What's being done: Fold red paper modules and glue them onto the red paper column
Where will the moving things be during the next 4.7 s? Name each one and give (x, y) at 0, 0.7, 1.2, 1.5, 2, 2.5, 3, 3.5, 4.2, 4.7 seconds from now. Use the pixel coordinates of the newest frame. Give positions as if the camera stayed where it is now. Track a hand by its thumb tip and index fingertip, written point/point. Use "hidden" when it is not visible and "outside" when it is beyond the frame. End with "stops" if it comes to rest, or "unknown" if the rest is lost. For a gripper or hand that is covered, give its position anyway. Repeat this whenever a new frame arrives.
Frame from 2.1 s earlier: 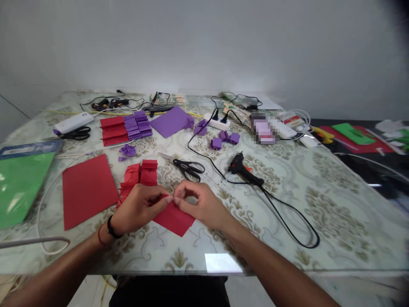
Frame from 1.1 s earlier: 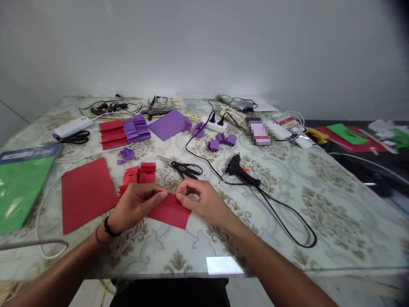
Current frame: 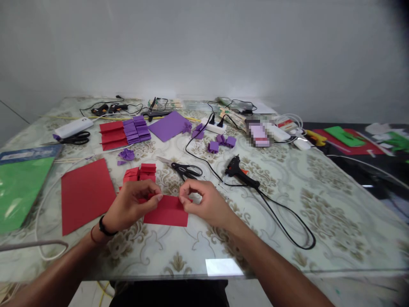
red paper strip: (167, 211) (167, 210) (167, 207) (172, 211) (178, 214) (175, 219) (168, 209) (175, 218) (176, 212) (168, 209)
left hand: (161, 195)/(160, 201) (161, 195)/(161, 201) (159, 193)/(158, 200) (165, 196)/(165, 203) (170, 200)/(172, 206) (170, 206)/(172, 211) (161, 193)/(161, 199) (167, 206)/(169, 209) (167, 203)/(170, 205) (159, 197)/(156, 204)
right hand: (182, 201)/(182, 201) (255, 132)/(259, 127) (256, 124)/(259, 120) (249, 133)/(242, 136) (179, 201)/(177, 204) (180, 209)/(180, 211) (191, 195)/(191, 198) (179, 205)/(179, 207) (185, 202)/(185, 204) (192, 196)/(192, 198)

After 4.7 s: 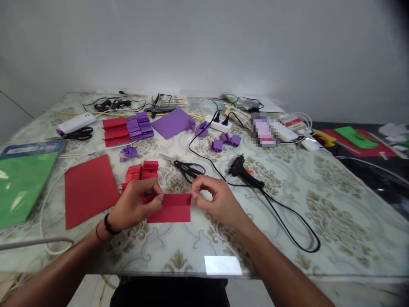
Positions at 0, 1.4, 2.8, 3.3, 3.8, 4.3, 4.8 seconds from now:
red paper strip: (170, 208) (183, 208) (172, 193) (174, 196) (172, 210) (170, 202) (170, 197)
left hand: (161, 196)/(158, 202) (157, 196)/(158, 201) (170, 194)/(166, 179) (171, 193)/(167, 182) (175, 201)/(170, 208) (173, 196)/(174, 197) (173, 194)/(167, 206)
right hand: (195, 195)/(195, 197) (193, 198)/(193, 201) (188, 187)/(184, 183) (182, 193)/(185, 198) (176, 196)/(185, 210) (179, 193)/(184, 203) (177, 198)/(179, 189)

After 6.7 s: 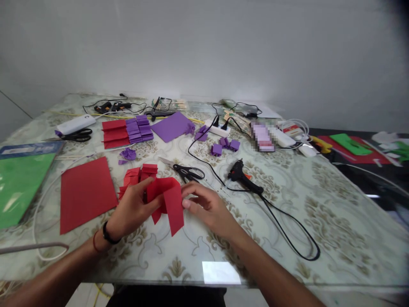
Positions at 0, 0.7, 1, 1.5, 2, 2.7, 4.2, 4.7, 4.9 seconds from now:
red paper strip: (169, 198) (170, 208) (173, 220) (166, 220) (163, 204) (171, 198) (175, 194) (176, 199) (179, 192)
left hand: (166, 195)/(164, 192) (168, 197)/(166, 204) (174, 203)/(173, 208) (165, 199)/(163, 211) (155, 182)/(151, 196) (157, 194)/(159, 179) (164, 191)/(163, 189) (162, 192)/(163, 176) (144, 198)/(155, 157)
right hand: (181, 200)/(180, 200) (175, 203)/(182, 206) (175, 203)/(176, 206) (179, 207)/(184, 213) (178, 212)/(180, 191) (170, 220)/(172, 187) (191, 188)/(188, 181) (189, 210)/(184, 202) (191, 204)/(187, 196)

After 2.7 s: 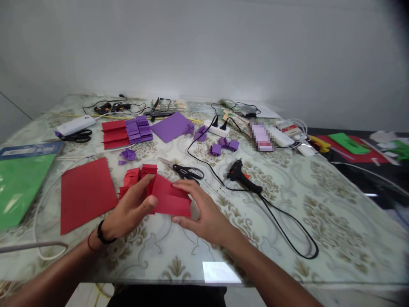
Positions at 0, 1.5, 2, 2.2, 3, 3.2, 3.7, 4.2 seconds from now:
red paper strip: (171, 198) (174, 194) (175, 198) (178, 192) (177, 187) (178, 188) (174, 190) (175, 201)
left hand: (157, 194)/(159, 179) (163, 191)/(162, 189) (161, 192)/(162, 176) (144, 198)/(155, 157) unknown
right hand: (169, 220)/(171, 187) (190, 188)/(187, 181) (189, 210)/(183, 202) (190, 203)/(186, 196) (195, 193)/(190, 203) (193, 190)/(192, 204) (186, 191)/(190, 172) (182, 194)/(186, 203)

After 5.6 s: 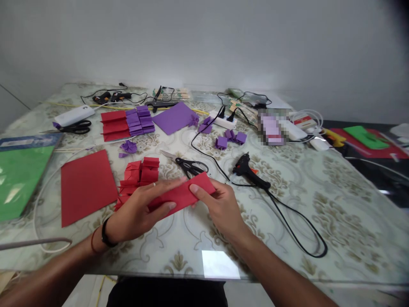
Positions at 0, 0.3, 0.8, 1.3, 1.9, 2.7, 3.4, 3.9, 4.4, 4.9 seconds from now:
red paper strip: (180, 195) (181, 199) (179, 190) (176, 198) (176, 197) (175, 199) (177, 195) (177, 191) (176, 188) (175, 186)
left hand: (175, 204)/(186, 180) (173, 205)/(190, 187) (171, 199)/(185, 178) (171, 207)/(190, 182) (174, 207)/(185, 176) (174, 205)/(181, 174) (172, 203)/(176, 172) (171, 204)/(174, 169) (172, 205)/(175, 170) (171, 202)/(172, 165)
right hand: (190, 184)/(193, 196) (188, 186)/(191, 197) (197, 177)/(193, 192) (196, 178)/(192, 194) (190, 181)/(195, 198) (185, 185)/(192, 201) (182, 192)/(188, 204) (179, 193)/(187, 205) (175, 202)/(186, 213) (173, 206)/(186, 219)

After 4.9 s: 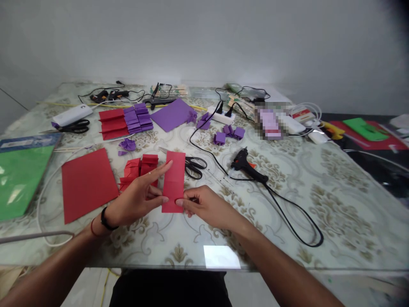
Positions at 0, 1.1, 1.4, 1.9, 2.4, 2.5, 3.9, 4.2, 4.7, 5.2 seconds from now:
red paper strip: (174, 182) (175, 180) (176, 181) (178, 186) (181, 190) (181, 190) (183, 195) (178, 218) (179, 216) (159, 180)
left hand: (170, 198)/(170, 162) (171, 197)/(167, 159) (172, 199)/(169, 160) (173, 204)/(176, 166) (176, 207)/(173, 165) (176, 207)/(173, 166) (177, 212)/(186, 177) (176, 196)/(177, 193) (168, 188)/(168, 193) (137, 160)/(137, 163)
right hand: (172, 201)/(186, 213) (177, 191)/(191, 210) (180, 188)/(192, 208) (183, 183)/(192, 206) (187, 180)/(194, 202) (187, 180)/(195, 201) (195, 172)/(194, 180) (177, 196)/(180, 201) (178, 202)/(180, 203) (193, 185)/(194, 186)

